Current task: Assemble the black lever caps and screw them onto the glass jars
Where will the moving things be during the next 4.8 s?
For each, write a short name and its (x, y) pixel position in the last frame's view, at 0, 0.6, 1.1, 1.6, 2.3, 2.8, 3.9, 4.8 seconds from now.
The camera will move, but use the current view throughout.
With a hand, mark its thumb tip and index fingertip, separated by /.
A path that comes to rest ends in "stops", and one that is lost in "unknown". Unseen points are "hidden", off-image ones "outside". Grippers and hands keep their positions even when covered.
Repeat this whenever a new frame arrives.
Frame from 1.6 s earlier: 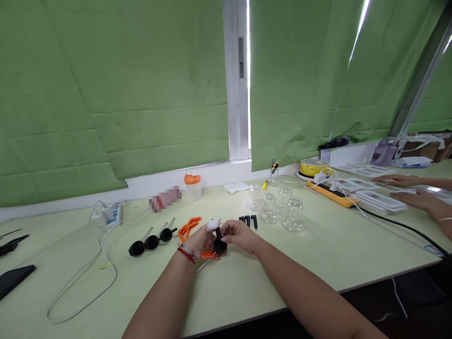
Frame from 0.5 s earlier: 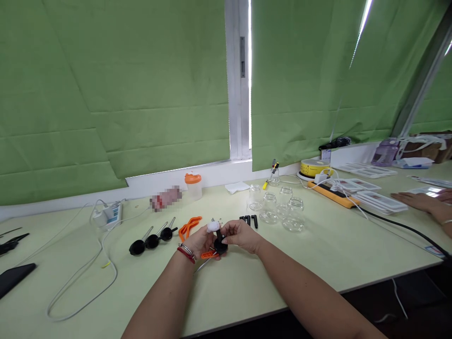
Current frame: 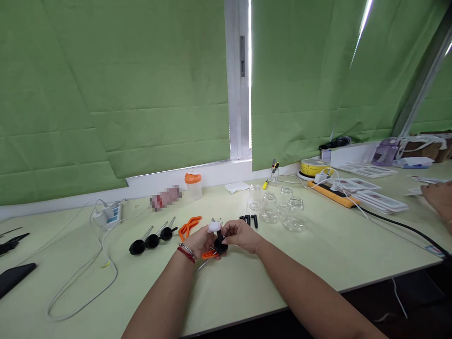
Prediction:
black cap with orange lever and metal tube: (221, 246) (221, 246) (220, 246) (220, 241) (219, 231) (218, 231) stops
left hand: (223, 224)/(228, 233) (223, 223)/(229, 234) (221, 222)/(227, 231) (225, 229)/(225, 228) (231, 248)/(225, 223) (231, 247)/(224, 224) (228, 242)/(222, 223) (227, 239)/(220, 223)
right hand: (223, 245)/(224, 236) (222, 244)/(225, 235) (222, 243)/(223, 234) (223, 239)/(223, 231) (226, 237)/(224, 230) stops

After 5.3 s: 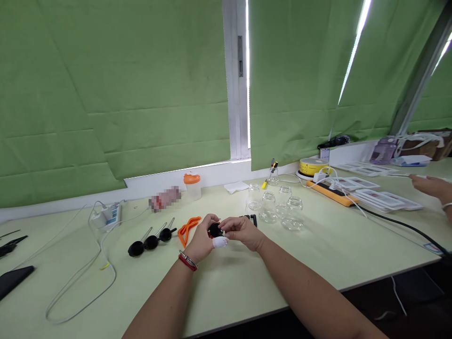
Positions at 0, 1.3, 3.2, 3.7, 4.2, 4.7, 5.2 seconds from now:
black cap with orange lever and metal tube: (215, 230) (216, 227) hidden hidden (220, 209) stops
left hand: (227, 240)/(220, 223) (225, 242)/(218, 219) (194, 220)/(192, 221) (180, 219)/(182, 218) (175, 219)/(170, 217) (163, 223)/(158, 222) (172, 228)/(167, 225)

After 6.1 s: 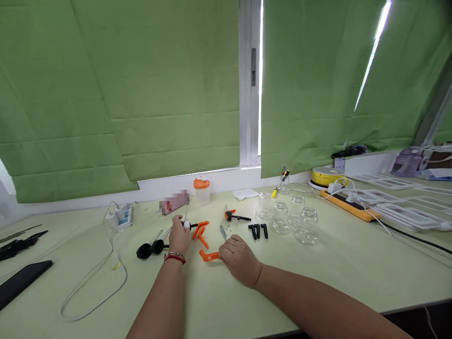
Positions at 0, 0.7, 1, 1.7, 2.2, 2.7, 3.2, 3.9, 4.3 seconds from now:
black cap with metal tube: (184, 226) (209, 229) (212, 231) stops
orange plastic lever: (208, 257) (242, 216) (245, 212) (238, 218) (239, 218) (233, 223) stops
left hand: (190, 222)/(185, 217) (214, 231)/(212, 224) (218, 235)/(217, 228) stops
right hand: (222, 253)/(220, 261) (251, 224)/(246, 221) (255, 220)/(250, 219) (245, 232)/(239, 222) (244, 234)/(240, 222) (243, 237)/(238, 226) (242, 238)/(238, 227) (241, 240)/(236, 229) (240, 241)/(235, 230)

